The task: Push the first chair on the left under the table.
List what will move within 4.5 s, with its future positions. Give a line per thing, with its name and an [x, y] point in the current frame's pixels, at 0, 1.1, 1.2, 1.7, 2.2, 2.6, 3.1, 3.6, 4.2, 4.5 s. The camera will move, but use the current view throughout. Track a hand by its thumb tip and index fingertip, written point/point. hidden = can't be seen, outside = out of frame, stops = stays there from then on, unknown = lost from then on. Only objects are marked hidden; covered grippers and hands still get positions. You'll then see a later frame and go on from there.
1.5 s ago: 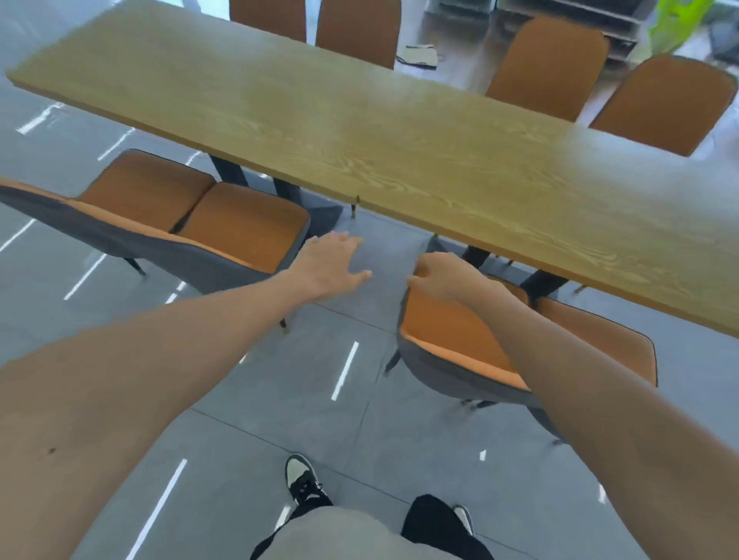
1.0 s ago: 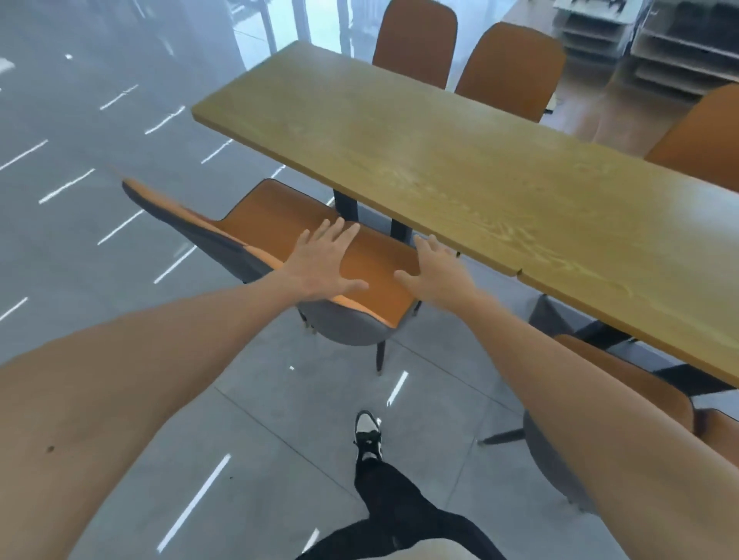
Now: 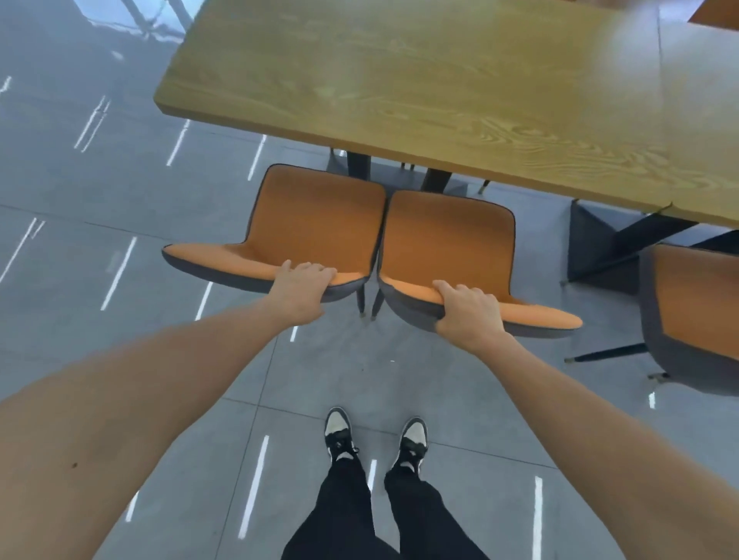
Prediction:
orange chair with grey back: [303, 234] [298, 232] [301, 230] [330, 139] stops
orange chair with grey back: [456, 261] [450, 263] [451, 264] [439, 229] stops
left hand: [321, 306]/[332, 277] [337, 293]/[332, 284] [337, 293]/[331, 286] [228, 205]/[225, 182] [69, 55]/[77, 33] outside outside outside outside outside
right hand: [439, 320]/[435, 291] [429, 313]/[421, 295] [415, 318]/[422, 304] [290, 214]/[310, 196] [108, 49]/[137, 18] outside outside outside outside outside

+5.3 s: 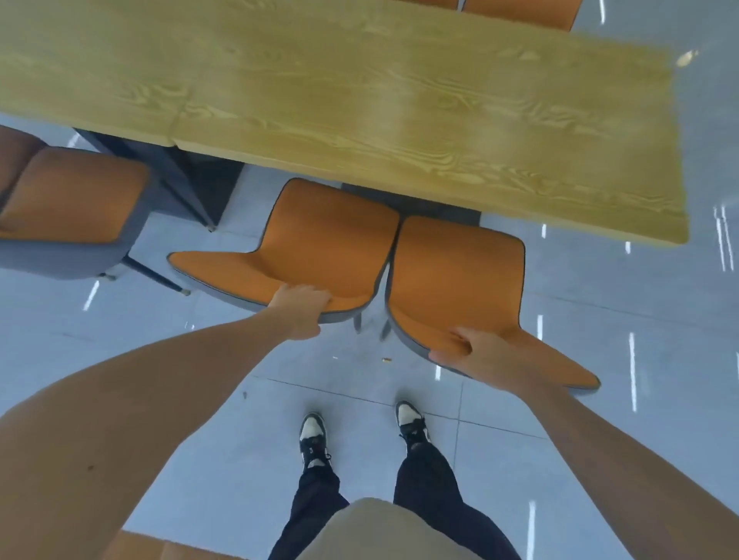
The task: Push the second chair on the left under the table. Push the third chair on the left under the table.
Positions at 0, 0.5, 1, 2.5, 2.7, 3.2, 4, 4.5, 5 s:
orange chair with grey back: [468, 300] [454, 298] [450, 297] [433, 291] [433, 291] [433, 291] hidden hidden hidden
orange chair with grey back: [312, 252] [307, 253] [309, 255] [327, 248] stops
orange chair with grey back: [75, 210] [75, 210] [75, 210] [75, 210] [75, 210] [75, 210] [75, 210] [37, 204] [36, 208]
orange chair with grey back: [14, 159] [14, 159] [14, 159] [14, 159] [14, 159] [14, 159] [14, 159] outside outside
left hand: [317, 324]/[324, 307] [323, 316]/[320, 312] [326, 315]/[322, 312] [303, 308]/[302, 287] [214, 271]/[215, 249] outside outside outside outside
right hand: [433, 354]/[440, 340] [445, 370]/[439, 359] [441, 369]/[438, 365] [349, 302]/[370, 278] [271, 265]/[291, 235] outside outside outside outside

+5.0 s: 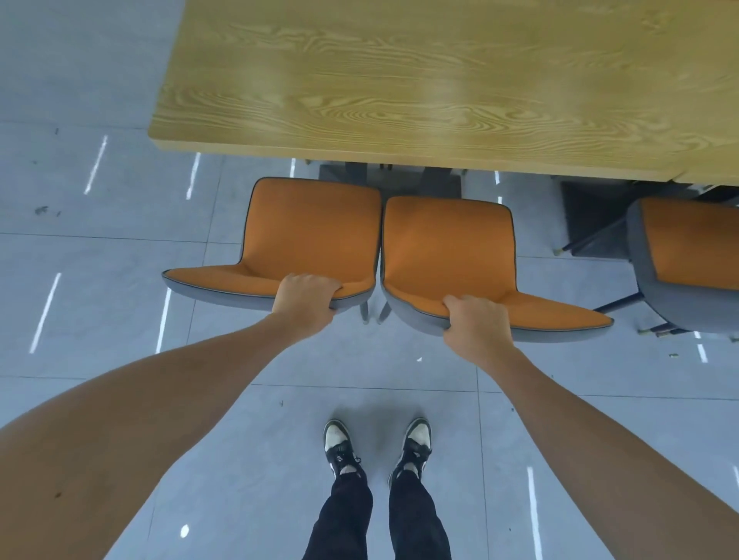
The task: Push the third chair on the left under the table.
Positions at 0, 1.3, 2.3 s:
left hand: [321, 303]/[323, 308] [336, 306]/[333, 307] [336, 307]/[331, 309]

